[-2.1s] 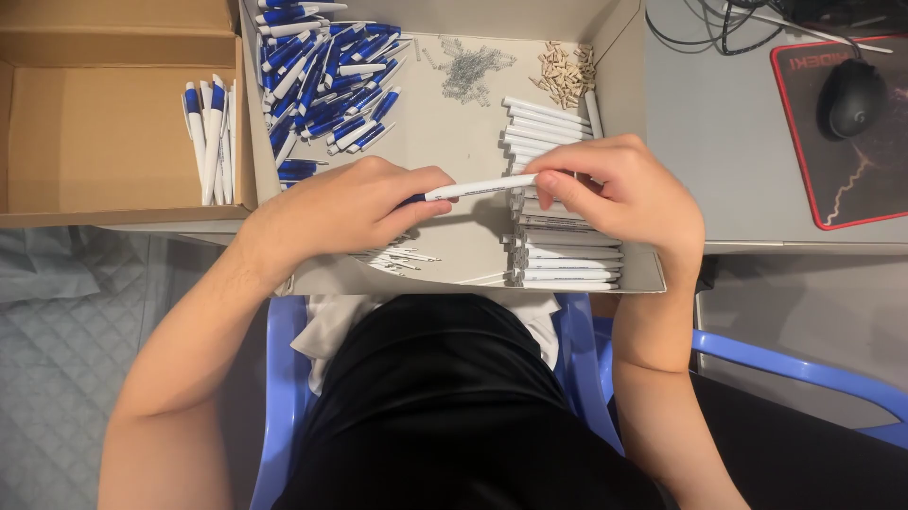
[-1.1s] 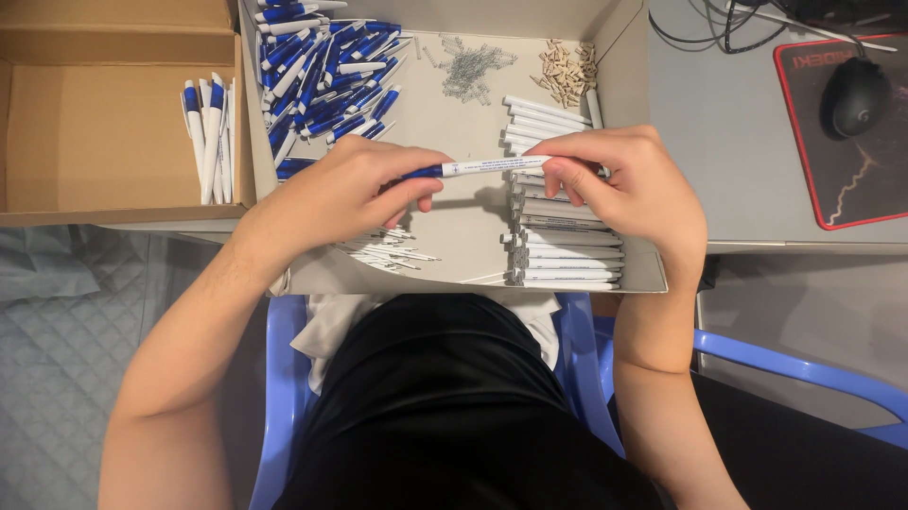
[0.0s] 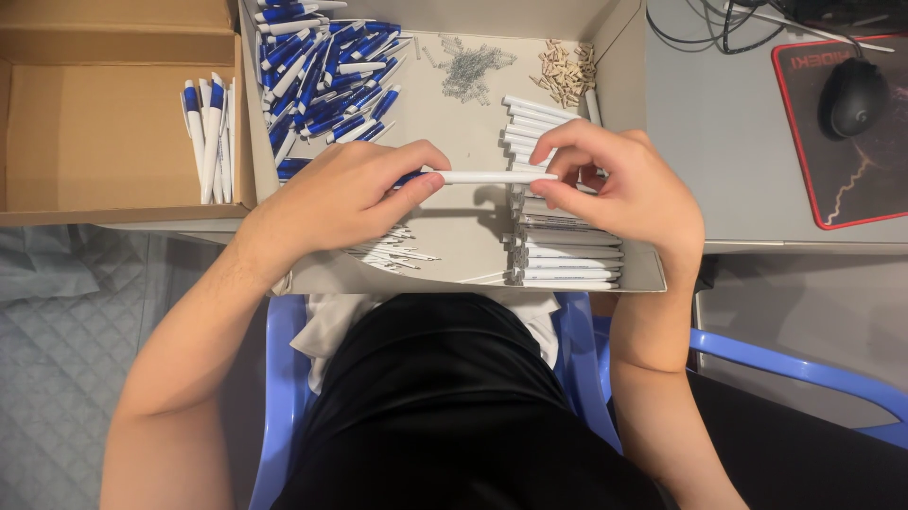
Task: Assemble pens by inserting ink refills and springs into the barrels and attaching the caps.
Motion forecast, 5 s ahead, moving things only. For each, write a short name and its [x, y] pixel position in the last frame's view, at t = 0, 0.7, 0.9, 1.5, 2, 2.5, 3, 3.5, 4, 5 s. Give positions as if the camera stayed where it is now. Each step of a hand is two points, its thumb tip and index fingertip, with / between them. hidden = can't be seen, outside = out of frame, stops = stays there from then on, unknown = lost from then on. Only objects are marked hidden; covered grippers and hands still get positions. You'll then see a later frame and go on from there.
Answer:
left hand: [433, 180]/[444, 185] [442, 196]/[450, 188] [441, 199]/[458, 180] [443, 200]/[454, 185] [434, 173]/[443, 191] [439, 180]/[441, 196] [443, 214]/[449, 188] [444, 199]/[447, 189] [444, 193]/[449, 195] [440, 187]/[448, 201]
right hand: [542, 184]/[535, 163] [541, 182]/[532, 181] [543, 180]/[529, 188] [537, 177]/[533, 204] [537, 199]/[531, 183] [536, 183]/[522, 193] [531, 182]/[547, 221] [532, 195]/[523, 188] [538, 186]/[526, 195] [532, 204]/[533, 199]

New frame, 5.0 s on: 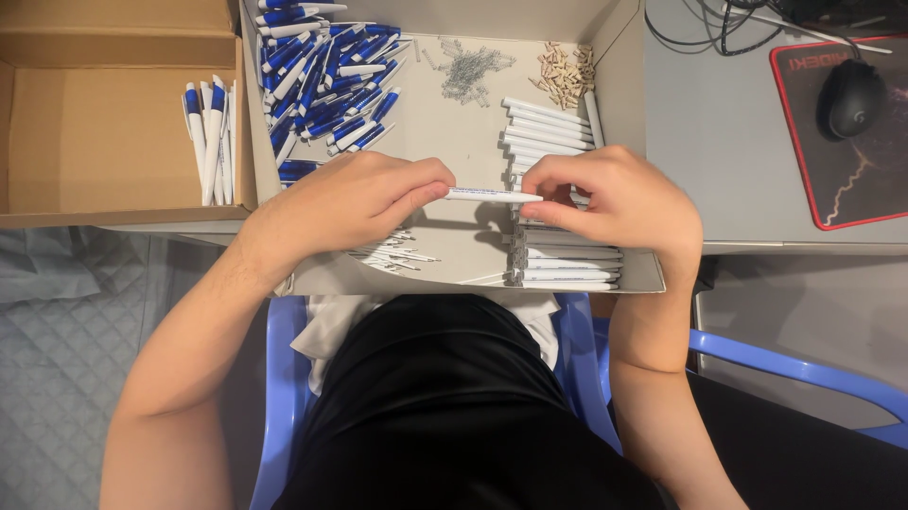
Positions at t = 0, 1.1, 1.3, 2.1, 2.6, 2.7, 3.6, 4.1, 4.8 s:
left hand: [439, 188]/[448, 202] [443, 199]/[453, 212] [444, 199]/[452, 209] [446, 207]/[447, 216] [448, 211]/[446, 223] [448, 219]/[450, 219] [445, 206]/[454, 217] [447, 221]/[444, 204] [452, 227]/[455, 219]
right hand: [531, 204]/[532, 199] [533, 196]/[529, 204] [529, 197]/[531, 216] [525, 202]/[532, 211] [526, 203]/[523, 209] [528, 199]/[523, 211] [527, 206]/[522, 210] [531, 194]/[552, 233] [526, 201]/[531, 227]

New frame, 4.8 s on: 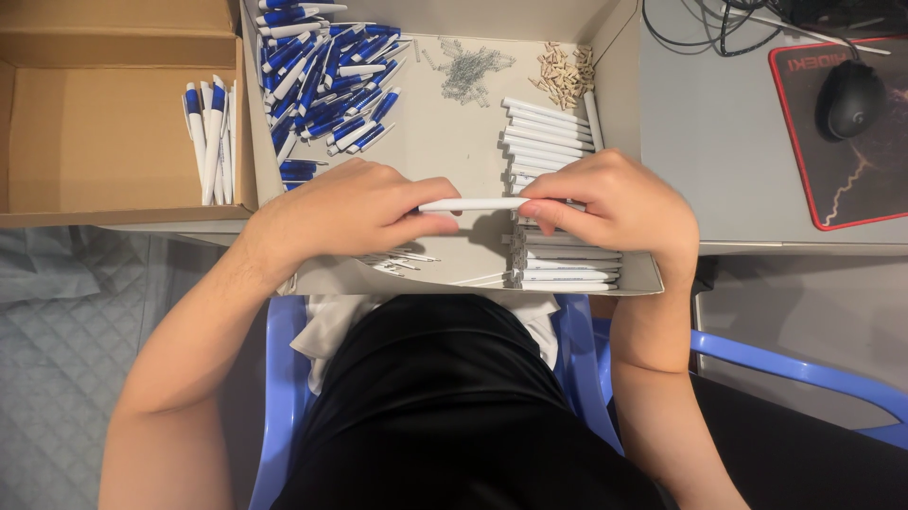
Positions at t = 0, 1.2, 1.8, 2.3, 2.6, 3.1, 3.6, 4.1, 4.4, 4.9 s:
white pen with blue cap: [457, 204] [350, 82] [139, 51] [156, 85] [181, 119] [164, 141] stops
left hand: [451, 225]/[454, 217] [339, 62]/[344, 56] outside [139, 44]/[116, 1] [193, 74]/[162, 50] [223, 82]/[251, 70] [348, 183]/[370, 208] [374, 222]/[382, 223] [378, 218]/[386, 217] [364, 220]/[376, 218]
right hand: [524, 200]/[530, 225] [531, 196]/[519, 204] [520, 236]/[572, 225] [534, 193]/[535, 208] [537, 200]/[518, 205] [523, 219]/[555, 226] [524, 213]/[541, 225] [528, 208]/[531, 222] [530, 209]/[528, 218] [529, 208]/[526, 214]

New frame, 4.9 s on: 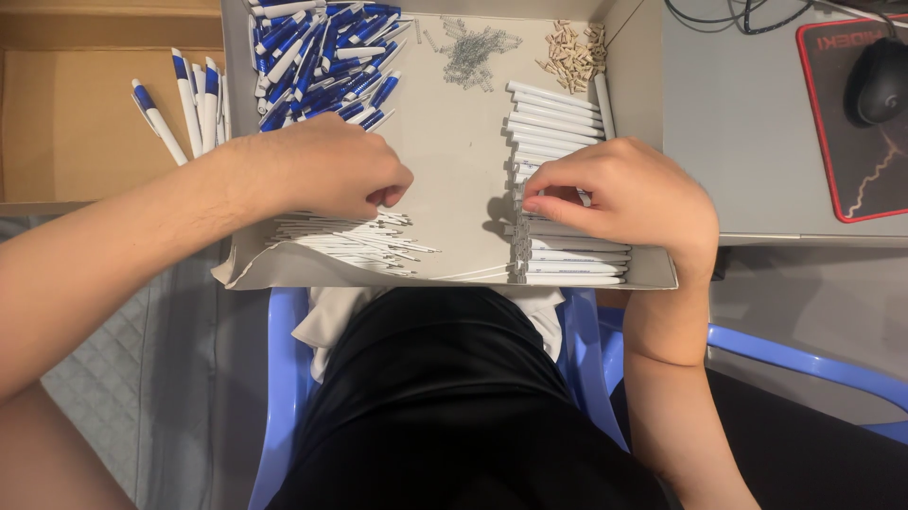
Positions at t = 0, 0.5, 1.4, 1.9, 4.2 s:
thin white ink refill: hidden hidden [441, 151] [420, 151] [418, 192]
left hand: [366, 208]/[378, 206] [369, 203]/[379, 206] [439, 139]/[441, 145] [424, 137]/[421, 152] [417, 170]/[421, 185]
right hand: [535, 196]/[532, 203] [536, 197]/[531, 203] [533, 200]/[530, 197] [516, 64]/[526, 74] unknown

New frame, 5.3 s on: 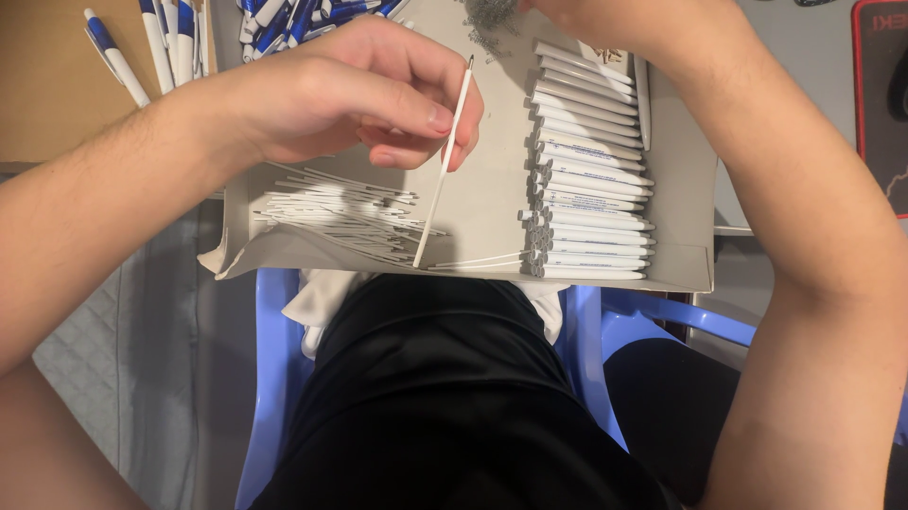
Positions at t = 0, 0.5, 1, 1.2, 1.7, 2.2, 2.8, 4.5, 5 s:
thin white ink refill: [444, 163] [447, 165] [455, 177] [458, 189] [460, 204] [458, 205] [465, 179] [400, 77] [363, 81]
small metal spring: hidden hidden hidden [507, 78] [497, 106] [493, 113] [503, 112] [461, 71] [423, 79]
left hand: [446, 131]/[453, 149] [451, 135]/[454, 153] [462, 148]/[454, 173] [461, 164]/[460, 185] [464, 180]/[460, 195] [465, 178]/[461, 193] [474, 173]/[474, 162] [422, 68]/[424, 81] [391, 81]/[387, 88]

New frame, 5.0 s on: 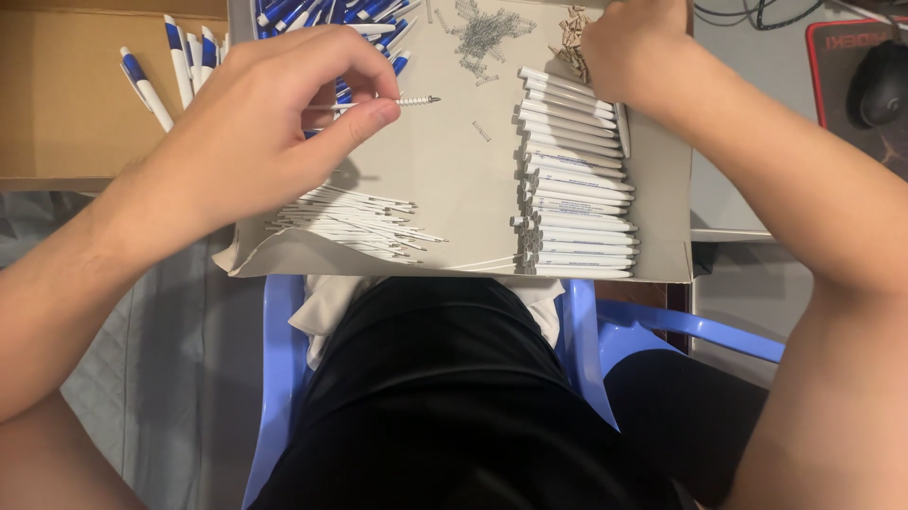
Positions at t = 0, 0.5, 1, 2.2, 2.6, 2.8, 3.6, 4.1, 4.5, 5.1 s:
white pen barrel: hidden hidden hidden [471, 149] [473, 145] [470, 157] [467, 178] [469, 176] [470, 173] [474, 162]
blue pen cap with white clip: hidden hidden hidden hidden hidden hidden [348, 113] [361, 110] [366, 81] [442, 184]
left hand: [386, 103]/[383, 110] [379, 109]/[377, 114] [380, 100]/[376, 104] [421, 90]/[455, 117] [415, 87]/[457, 78] [361, 65]/[363, 63] [342, 121]/[326, 109] [325, 108]/[325, 109] [353, 89]/[355, 77] [427, 183]/[457, 175]
right hand: [620, 68]/[622, 75] [604, 81]/[615, 78] [592, 74]/[639, 71] [457, 162]/[464, 143] [462, 156]/[459, 163] [457, 175]/[454, 174] [463, 196]/[458, 192] [463, 193]/[457, 189] [465, 191]/[455, 188] [467, 182]/[514, 181]

